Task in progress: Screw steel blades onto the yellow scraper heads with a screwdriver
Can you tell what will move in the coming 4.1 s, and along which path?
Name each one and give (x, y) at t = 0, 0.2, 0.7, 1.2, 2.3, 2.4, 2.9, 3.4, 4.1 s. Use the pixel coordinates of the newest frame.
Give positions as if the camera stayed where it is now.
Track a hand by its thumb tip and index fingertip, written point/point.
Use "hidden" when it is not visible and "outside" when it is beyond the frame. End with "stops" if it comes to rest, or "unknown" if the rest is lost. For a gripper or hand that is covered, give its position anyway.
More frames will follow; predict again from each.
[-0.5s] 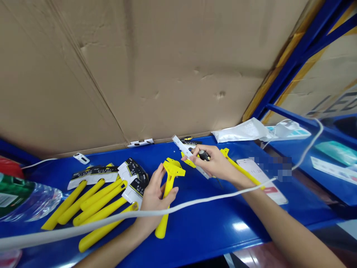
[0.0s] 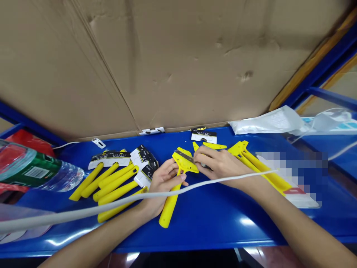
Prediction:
yellow scraper handle with head: (175, 189) (171, 194) (167, 196) (170, 204) (170, 207) (170, 206) (172, 204) (171, 204) (174, 204)
black and yellow screwdriver: (205, 165) (205, 165) (206, 166) (202, 153) (198, 145) (203, 149) (212, 148) (199, 163) (201, 163)
steel blade: (186, 156) (179, 160) (176, 164) (182, 170) (184, 173) (184, 172) (185, 172) (187, 177) (181, 167)
yellow clamp plate: (185, 151) (185, 151) (185, 151) (183, 157) (190, 152) (190, 147) (193, 138) (178, 168) (180, 173)
left hand: (189, 175)/(185, 159) (181, 163)/(181, 164) (181, 164)/(178, 168) (186, 171)/(187, 171) (190, 176)/(187, 175) (190, 176)/(188, 176) (191, 176)/(190, 174) (190, 173)/(190, 170) (188, 172)/(190, 170)
right hand: (198, 162)/(197, 164) (198, 167)/(193, 171) (189, 166)/(185, 163) (187, 156)/(186, 154) (186, 149)/(192, 149) (188, 149)/(194, 148) (193, 145)/(194, 143) (182, 167)/(183, 169) (183, 171)/(186, 166)

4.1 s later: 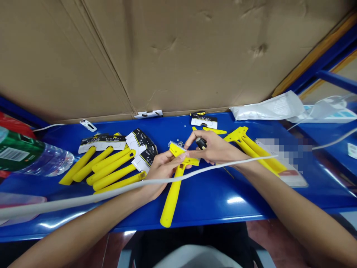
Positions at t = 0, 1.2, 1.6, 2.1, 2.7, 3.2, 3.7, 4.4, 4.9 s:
yellow scraper handle with head: (175, 186) (176, 180) (175, 179) (177, 181) (170, 171) (162, 159) (174, 171) (170, 175) (162, 160)
black and yellow screwdriver: (204, 146) (210, 142) (209, 141) (216, 152) (210, 137) (193, 144) (205, 141) (202, 153) (205, 133)
steel blade: (182, 150) (190, 146) (190, 145) (191, 146) (177, 133) (162, 120) (178, 138) (173, 139) (162, 126)
yellow clamp plate: (183, 155) (190, 152) (190, 152) (189, 153) (177, 141) (162, 128) (178, 144) (173, 144) (162, 132)
left hand: (190, 155)/(191, 153) (192, 156)/(192, 165) (191, 157)/(187, 167) (192, 158)/(189, 171) (183, 146)/(180, 156) (168, 132)/(166, 142) (187, 146)/(181, 152) (182, 148)/(179, 153) (170, 134)/(164, 142)
right hand: (184, 154)/(187, 150) (186, 150)/(193, 152) (185, 145)/(190, 149) (185, 146)/(190, 151) (191, 138)/(192, 140) (186, 153)/(186, 152) (192, 138)/(190, 140) (187, 153)/(183, 153) (195, 131)/(191, 128)

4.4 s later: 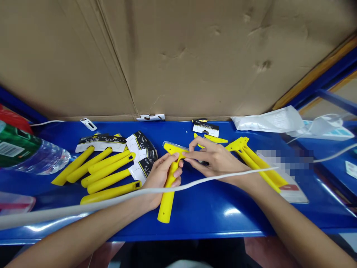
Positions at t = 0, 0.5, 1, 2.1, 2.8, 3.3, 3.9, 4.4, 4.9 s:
yellow scraper handle with head: (170, 182) (163, 166) (163, 169) (171, 178) (168, 170) (172, 150) (169, 148) (153, 152) (153, 153)
black and yellow screwdriver: (204, 161) (207, 141) (191, 125) (181, 136) (188, 126) (190, 120) (190, 116) (194, 130) (189, 139)
steel blade: (176, 145) (166, 131) (168, 135) (186, 146) (183, 137) (184, 130) (185, 130) (170, 111) (169, 113)
yellow clamp plate: (176, 150) (165, 137) (168, 140) (183, 150) (182, 142) (183, 137) (183, 136) (167, 118) (167, 120)
left hand: (184, 154)/(181, 160) (173, 140)/(167, 147) (176, 142)/(169, 150) (188, 152)/(182, 159) (185, 147)/(171, 137) (172, 156)/(188, 142) (169, 153)/(185, 140) (166, 134)/(157, 123) (162, 138)/(157, 125)
right hand: (189, 160)/(184, 159) (197, 138)/(193, 135) (187, 133)/(187, 133) (173, 148)/(172, 147) (175, 139)/(180, 140) (178, 132)/(184, 136) (179, 129)/(178, 129) (193, 147)/(192, 142) (190, 154)/(190, 151)

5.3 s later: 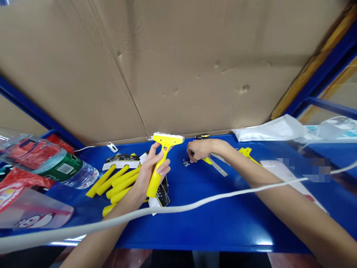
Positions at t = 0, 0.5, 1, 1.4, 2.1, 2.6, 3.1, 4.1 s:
yellow scraper handle with head: (159, 164) (162, 166) (167, 171) (170, 179) (167, 172) stops
black and yellow screwdriver: (192, 153) (189, 139) (190, 145) (195, 150) (193, 131) (189, 125) stops
steel blade: (168, 135) (169, 138) (174, 143) (181, 149) (178, 146) stops
yellow clamp plate: (167, 140) (169, 143) (174, 148) (182, 154) (177, 150) stops
left hand: (166, 152)/(162, 142) (170, 152)/(166, 144) (175, 156)/(172, 149) (180, 163)/(178, 154) (172, 159)/(171, 148) stops
right hand: (194, 162)/(194, 161) (184, 146)/(183, 147) (187, 151)/(189, 153) (192, 157)/(197, 158) (181, 141)/(187, 138) (181, 117)/(187, 110) (179, 119)/(185, 113) (179, 118)/(184, 113)

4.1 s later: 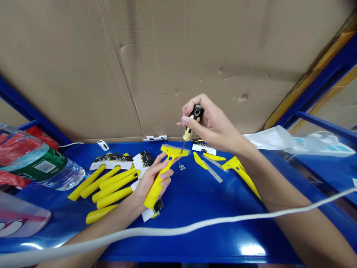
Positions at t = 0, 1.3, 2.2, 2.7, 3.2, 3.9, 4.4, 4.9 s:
black and yellow screwdriver: (189, 130) (187, 134) (189, 133) (190, 133) (191, 136) (189, 140) stops
right hand: (183, 120)/(187, 115) (178, 138)/(178, 122) (183, 139)/(182, 124) (185, 136)/(188, 128) (184, 143)/(189, 133) (184, 146)/(183, 136) (184, 142)/(187, 133) (184, 147)/(184, 137)

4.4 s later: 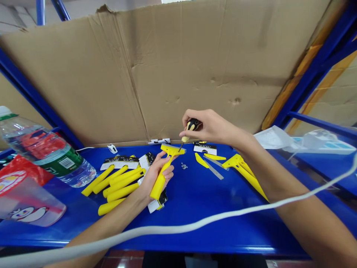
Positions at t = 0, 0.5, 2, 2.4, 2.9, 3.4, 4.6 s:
yellow scraper handle with head: (164, 170) (165, 172) (162, 168) (159, 165) (159, 166) (162, 168) (169, 174)
black and yellow screwdriver: (187, 134) (187, 136) (188, 129) (188, 144) (187, 145) (191, 136) (185, 135)
steel blade: (173, 147) (175, 148) (169, 144) (165, 140) (166, 141) (168, 147) (182, 152)
yellow clamp plate: (172, 150) (174, 153) (169, 148) (165, 144) (166, 145) (168, 150) (181, 157)
left hand: (172, 158)/(166, 152) (174, 160)/(168, 153) (167, 155)/(163, 148) (164, 152)/(160, 145) (166, 153)/(162, 145) (168, 155)/(164, 149) (176, 163)/(175, 155)
right hand: (183, 137)/(186, 129) (184, 140)/(184, 133) (183, 129)/(191, 122) (182, 142)/(187, 137) (183, 145)/(186, 140) (186, 134)/(191, 128) (182, 133)/(187, 126)

